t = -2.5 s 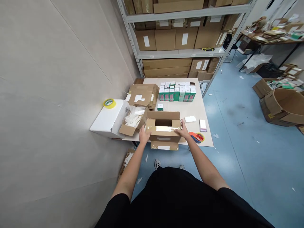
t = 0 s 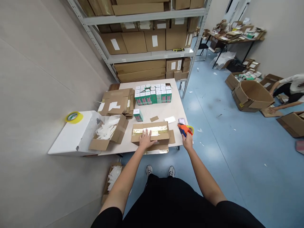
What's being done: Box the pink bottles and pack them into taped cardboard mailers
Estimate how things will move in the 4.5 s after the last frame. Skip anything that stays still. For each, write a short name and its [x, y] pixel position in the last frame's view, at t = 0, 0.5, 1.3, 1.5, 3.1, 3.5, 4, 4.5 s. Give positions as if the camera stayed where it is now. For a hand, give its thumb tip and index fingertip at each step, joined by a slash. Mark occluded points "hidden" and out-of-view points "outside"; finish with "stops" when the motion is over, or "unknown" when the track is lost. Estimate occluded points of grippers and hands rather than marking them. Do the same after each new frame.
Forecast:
brown cardboard mailer box: [151, 134] [151, 134] [151, 134] [151, 134] [151, 134] [151, 134] [144, 142] [148, 140]
orange and blue tape dispenser: [185, 130] [161, 130] [161, 130] [161, 131] [147, 131] [146, 130] [148, 131] [174, 127]
left hand: [157, 141]/[151, 130] [159, 141]/[154, 130] [153, 127]/[155, 126] [150, 123]/[151, 124] [137, 133]/[136, 135] [135, 135]/[132, 132] [138, 142]/[141, 129] [138, 141]/[140, 129]
right hand: [183, 134]/[184, 131] [162, 133]/[161, 130] [162, 135]/[161, 132] [161, 135]/[161, 132] [147, 131]/[154, 130] [148, 129]/[154, 129] [147, 131]/[154, 128] [171, 127]/[177, 125]

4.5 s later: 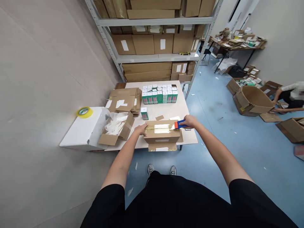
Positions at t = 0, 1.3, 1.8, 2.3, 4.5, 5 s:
brown cardboard mailer box: [162, 133] [162, 131] [162, 130] [162, 132] [162, 121] [160, 122]
orange and blue tape dispenser: [182, 124] [192, 135] [191, 134] [192, 136] stops
left hand: [146, 137]/[148, 126] [145, 135]/[148, 124] [145, 135]/[147, 124] [146, 136]/[149, 124] [152, 132]/[147, 123] [146, 125]/[138, 120]
right hand: [179, 124]/[185, 123] [191, 138]/[192, 136] [191, 139]/[192, 135] [174, 128]/[177, 126] [183, 119]/[181, 119] [183, 122]/[181, 120]

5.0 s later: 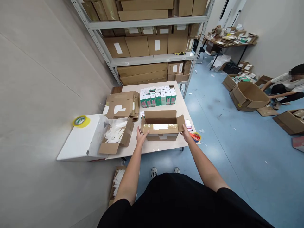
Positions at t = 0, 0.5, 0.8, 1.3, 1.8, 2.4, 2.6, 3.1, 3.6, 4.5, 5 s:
left hand: [147, 130]/[138, 126] [150, 124]/[147, 125] [145, 132]/[146, 132] [152, 138]/[150, 138] [151, 137]/[149, 138] [150, 140]/[147, 139] [148, 142]/[145, 135] [111, 134]/[110, 130] [101, 143]/[100, 138] [114, 132]/[111, 126] [107, 123]/[109, 121]
right hand: [185, 124]/[182, 122] [174, 122]/[177, 116] unknown

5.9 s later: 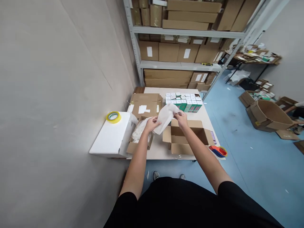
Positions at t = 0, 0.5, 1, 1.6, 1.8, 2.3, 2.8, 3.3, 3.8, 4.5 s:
green and white bottle carton: [169, 120] [169, 120] [169, 120] [169, 120] [169, 119] [166, 122] [167, 115] [175, 109] [188, 139] [188, 139]
large white foam wrap sheet: [165, 117] [184, 132] [180, 139] stops
left hand: [161, 123]/[159, 117] [184, 135]/[184, 130] [183, 127]/[182, 122] [170, 115]/[168, 112] [169, 116]/[168, 113] [167, 119]/[163, 116] [165, 110]/[163, 107] [168, 103]/[168, 106] [180, 122]/[178, 121] [159, 129]/[159, 126]
right hand: [174, 112]/[174, 112] [193, 136]/[193, 132] [206, 128]/[205, 126] [183, 110]/[180, 110] [175, 110]/[173, 111] [169, 113]/[167, 116] [173, 113]/[174, 112] [192, 102]/[186, 104] [207, 121]/[203, 120] [181, 125]/[178, 123]

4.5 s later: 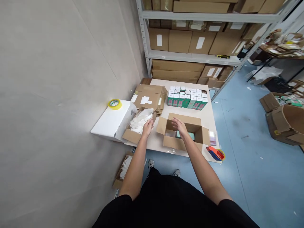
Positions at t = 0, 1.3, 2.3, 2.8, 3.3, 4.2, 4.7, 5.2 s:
small white foam wrap piece: hidden [137, 123] [136, 119] [140, 113] [131, 112] [180, 131] [185, 133] [185, 133]
left hand: [152, 120]/[153, 118] [132, 128]/[133, 123] [132, 123]/[133, 119] [137, 114]/[139, 112] [137, 119]/[138, 117] [165, 124]/[166, 119] [171, 134]/[169, 125] [170, 138]/[168, 130]
right hand: [175, 119]/[173, 117] [138, 125]/[136, 124] [141, 119]/[142, 120] [146, 121]/[147, 122] [136, 115]/[140, 118] [186, 130]/[188, 128] [199, 132]/[200, 127] [208, 141]/[207, 140]

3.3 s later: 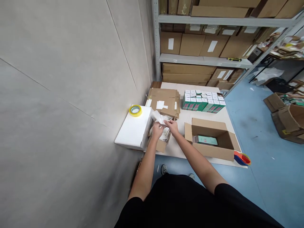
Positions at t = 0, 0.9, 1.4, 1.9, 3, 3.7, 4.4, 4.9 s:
brown cardboard mailer box: [210, 139] [210, 139] [211, 137] [207, 136] [208, 138] [211, 135] [207, 135] [204, 135]
small white foam wrap piece: [160, 118] [210, 136] [215, 138] stops
left hand: [164, 126]/[165, 123] [194, 130]/[194, 124] [200, 139]/[195, 130] [198, 144]/[193, 135] [193, 154]/[194, 137] [198, 149]/[192, 138] [191, 138]/[183, 131] unknown
right hand: [165, 121]/[169, 124] [215, 135]/[215, 132] [231, 137]/[230, 132] [238, 146]/[235, 144] [233, 156]/[229, 145] [235, 153]/[231, 143] [229, 143]/[234, 140] [228, 145]/[231, 142]

